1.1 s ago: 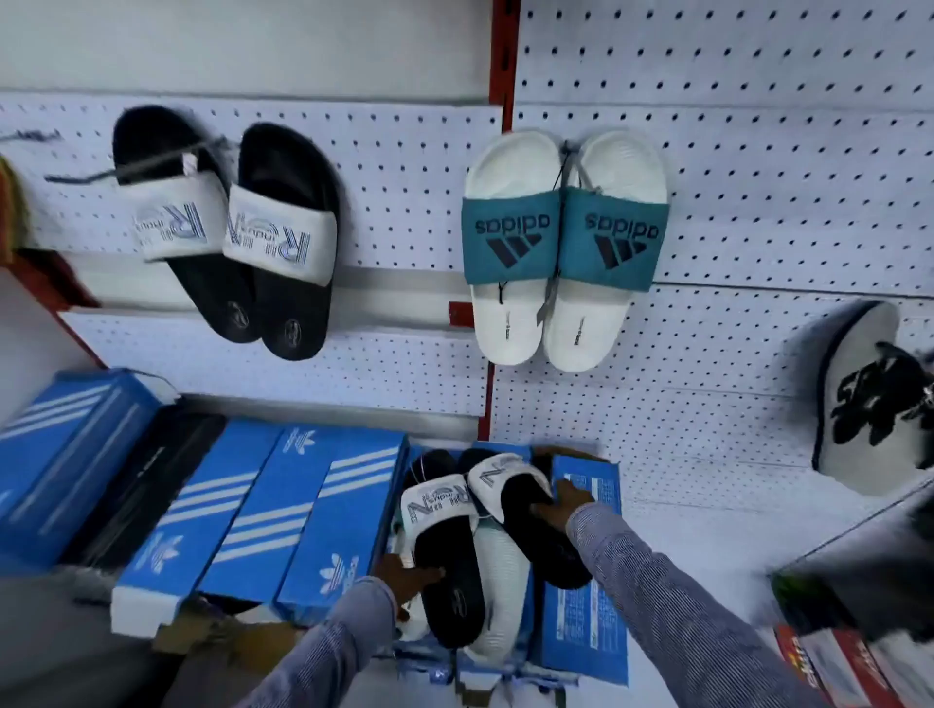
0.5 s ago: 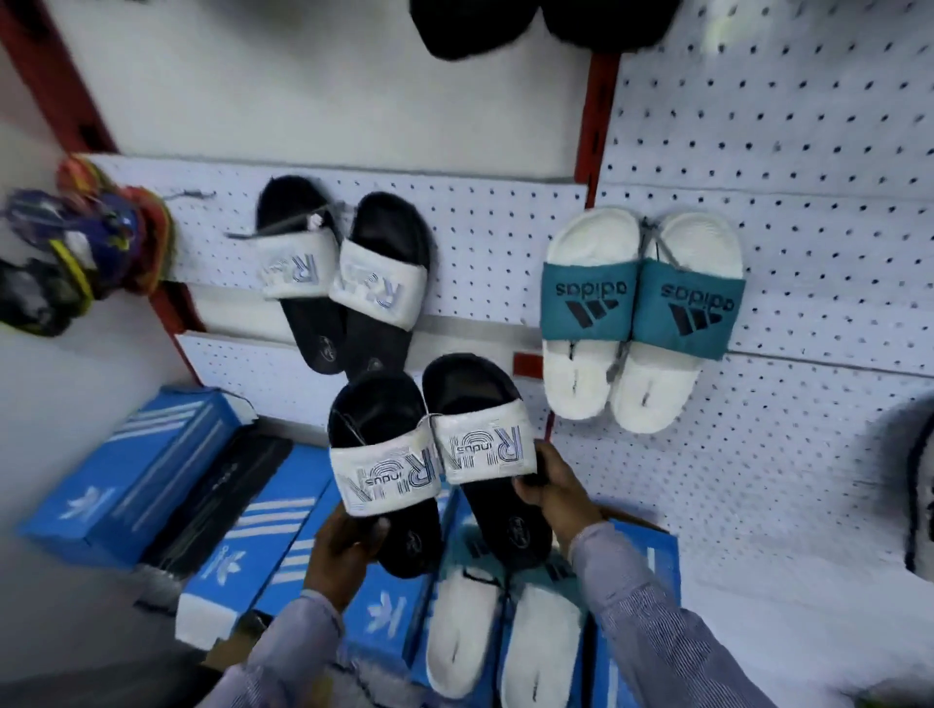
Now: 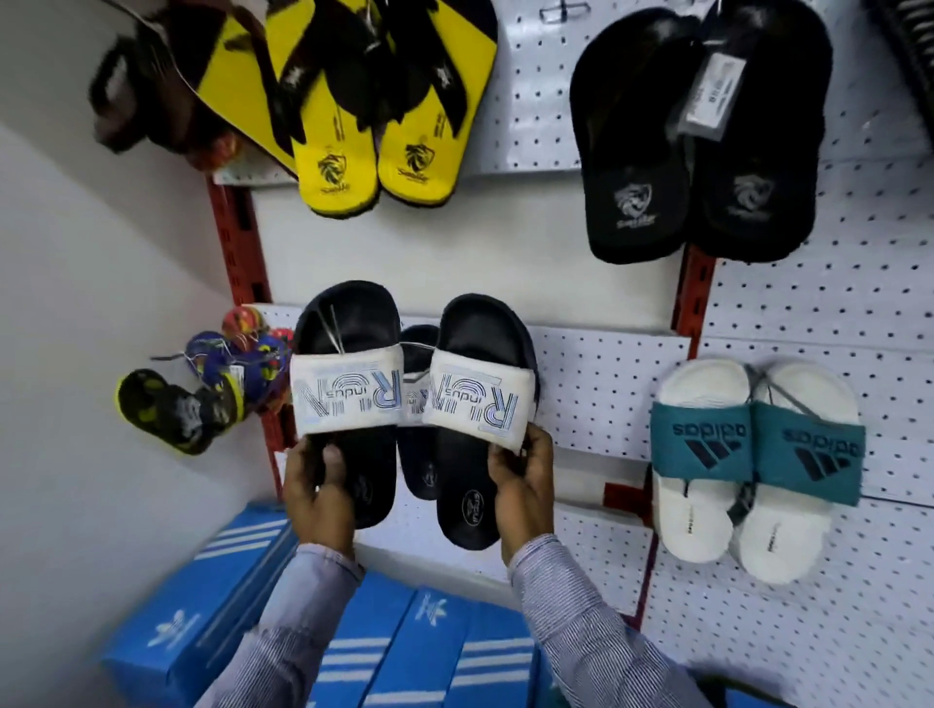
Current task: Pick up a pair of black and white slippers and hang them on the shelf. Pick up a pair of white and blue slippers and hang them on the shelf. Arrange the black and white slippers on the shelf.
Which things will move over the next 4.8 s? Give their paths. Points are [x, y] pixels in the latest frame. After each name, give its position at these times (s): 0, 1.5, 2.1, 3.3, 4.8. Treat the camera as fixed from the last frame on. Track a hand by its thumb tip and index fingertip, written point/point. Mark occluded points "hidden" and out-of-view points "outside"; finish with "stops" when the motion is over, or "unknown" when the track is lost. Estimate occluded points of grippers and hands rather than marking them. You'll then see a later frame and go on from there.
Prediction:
pair of black slippers with white straps: [416, 409] [455, 434] [455, 434] [455, 434] [437, 429]
pair of white slippers with teal Adidas straps: hidden outside [628, 625] [825, 503] [751, 506]
left hand: [333, 450]/[325, 434] outside [566, 692]/[550, 659] [771, 488]/[695, 433] [411, 433]/[377, 408]
right hand: [488, 453]/[508, 423] outside [717, 691]/[711, 630] [841, 499]/[916, 442] [461, 447]/[483, 393]

